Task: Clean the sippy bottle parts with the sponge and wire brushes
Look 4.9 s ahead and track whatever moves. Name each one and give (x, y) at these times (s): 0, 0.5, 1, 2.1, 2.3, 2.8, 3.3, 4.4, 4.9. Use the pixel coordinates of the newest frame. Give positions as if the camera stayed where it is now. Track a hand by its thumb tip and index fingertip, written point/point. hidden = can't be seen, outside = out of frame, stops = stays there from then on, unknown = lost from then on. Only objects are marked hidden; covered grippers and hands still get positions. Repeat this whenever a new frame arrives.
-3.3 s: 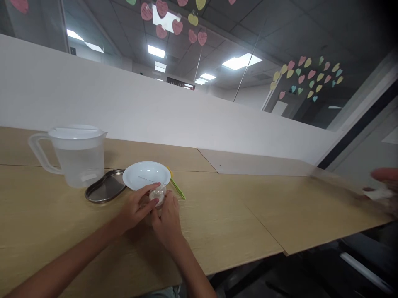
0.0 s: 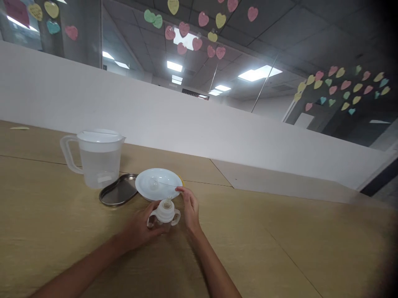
clear sippy bottle with white handles: (164, 221) (162, 219) (162, 219) (162, 215) stops
white screw collar ring: (165, 211) (166, 209) (165, 207) (180, 192) (194, 189) (188, 184) (179, 186) (168, 171) (167, 169)
clear silicone nipple: (167, 203) (168, 200) (167, 198) (189, 196) (204, 194) (196, 186) (186, 186) (169, 166) (165, 165)
weighted straw with white disc: hidden hidden hidden (170, 199) (175, 192) (173, 187) (170, 192) (165, 181) hidden
right hand: (185, 191)/(176, 189) (161, 217)/(162, 198) (165, 212)/(170, 188) (179, 202)/(181, 183) (197, 197)/(192, 178) (190, 188)/(189, 177) (183, 188)/(179, 183) (165, 169)/(165, 166) (165, 169)/(161, 170)

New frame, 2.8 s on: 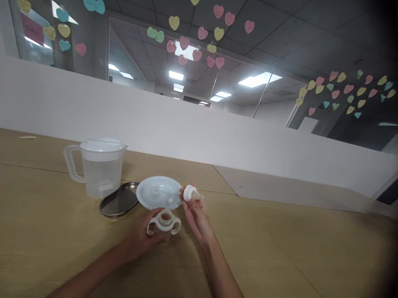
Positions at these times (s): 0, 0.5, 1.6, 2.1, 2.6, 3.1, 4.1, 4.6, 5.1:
white screw collar ring: (190, 194) (181, 196) (169, 180) (168, 178) (165, 186) (165, 187) hidden hidden (163, 202)
clear silicone nipple: (198, 196) (188, 196) (171, 174) (166, 173) (165, 177) (167, 176) hidden hidden hidden
weighted straw with white disc: (175, 197) (171, 202) (166, 190) hidden hidden hidden hidden hidden hidden
left hand: (166, 237)/(166, 210) (166, 236)/(167, 210) (165, 238)/(167, 210) (165, 237)/(166, 210) (166, 237)/(166, 210) (166, 238)/(166, 211) (165, 240)/(162, 205) (77, 165)/(63, 161) (81, 143)/(75, 152)
right hand: (192, 198)/(191, 186) (185, 198)/(180, 192) (166, 178)/(167, 174) (166, 178)/(162, 179) (166, 179)/(163, 184) (164, 176)/(162, 181) (166, 199)/(166, 193) (165, 197)/(168, 193) (223, 250)/(219, 245)

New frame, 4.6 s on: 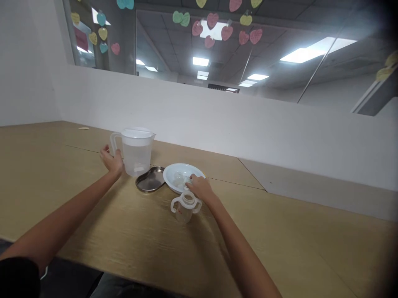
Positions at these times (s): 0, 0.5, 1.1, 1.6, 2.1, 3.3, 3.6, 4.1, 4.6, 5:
translucent lidded plastic pitcher: (137, 151) (136, 149) (160, 133) (162, 135) (146, 139) (121, 155) (116, 157) (119, 158) stops
yellow sponge brush with green handle: (208, 181) (208, 181) (208, 181) (208, 181) (208, 181) (208, 181) (208, 181) (208, 181) (210, 188) (226, 182)
left hand: (119, 149)/(111, 146) (122, 132)/(118, 139) (171, 111)/(163, 116) (176, 115)/(166, 120) (158, 114)/(147, 121) unknown
right hand: (189, 182)/(191, 180) (246, 238)/(242, 233) (242, 247)/(240, 244) unknown

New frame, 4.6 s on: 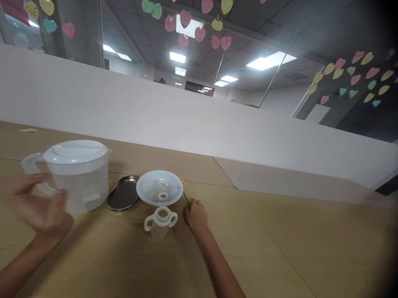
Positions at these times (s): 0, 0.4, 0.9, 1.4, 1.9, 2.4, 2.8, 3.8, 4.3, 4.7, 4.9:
weighted straw with white disc: hidden hidden hidden (155, 190) (160, 180) (167, 178) (163, 180) (166, 180) (128, 187) stops
yellow sponge brush with green handle: (186, 195) (200, 187) (196, 187) (193, 181) (177, 184) (182, 185) (182, 183) (180, 183) (178, 184) stops
right hand: (189, 206)/(191, 204) (199, 201)/(196, 201) (196, 200)/(194, 199) (193, 197)/(192, 194) (184, 206)/(180, 196) stops

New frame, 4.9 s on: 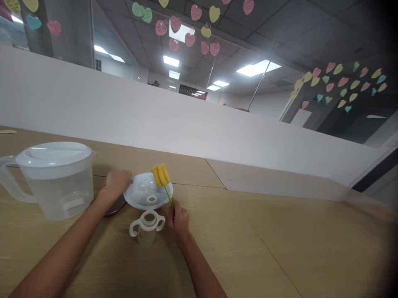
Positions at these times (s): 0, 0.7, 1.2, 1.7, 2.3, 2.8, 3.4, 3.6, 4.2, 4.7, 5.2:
clear dome bottle cap: hidden (148, 175) (147, 164) (155, 178) (121, 180) (121, 183) (120, 187) stops
clear silicone nipple: hidden hidden hidden hidden hidden hidden hidden hidden (146, 170) (104, 199) (105, 201)
yellow sponge brush with green handle: (165, 186) (167, 185) (169, 188) (163, 194) (167, 188) (165, 189) (165, 188) (165, 187) (165, 188) (169, 185) (169, 185)
left hand: (131, 181)/(129, 179) (146, 180)/(149, 171) (142, 156)/(148, 156) (162, 176)/(163, 170) (116, 182)/(126, 174) unknown

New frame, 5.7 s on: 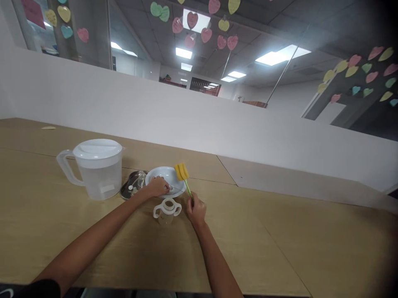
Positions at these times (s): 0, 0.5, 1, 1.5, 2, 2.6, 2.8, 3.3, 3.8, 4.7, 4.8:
white screw collar ring: (170, 189) (172, 188) (168, 176) (172, 165) (157, 163) (136, 185) (136, 188) stops
yellow sponge brush with green handle: (185, 180) (183, 182) (184, 183) (182, 186) (178, 187) (181, 183) (181, 184) (180, 183) (180, 183) (186, 180) (185, 181)
left hand: (168, 189)/(167, 190) (168, 192)/(171, 190) (169, 178)/(168, 179) (173, 165)/(174, 164) (159, 167)/(159, 159) (137, 188)/(136, 179) (136, 191)/(136, 180) (137, 193)/(137, 183) (138, 193)/(138, 183) (167, 222)/(164, 196) (168, 221)/(165, 196)

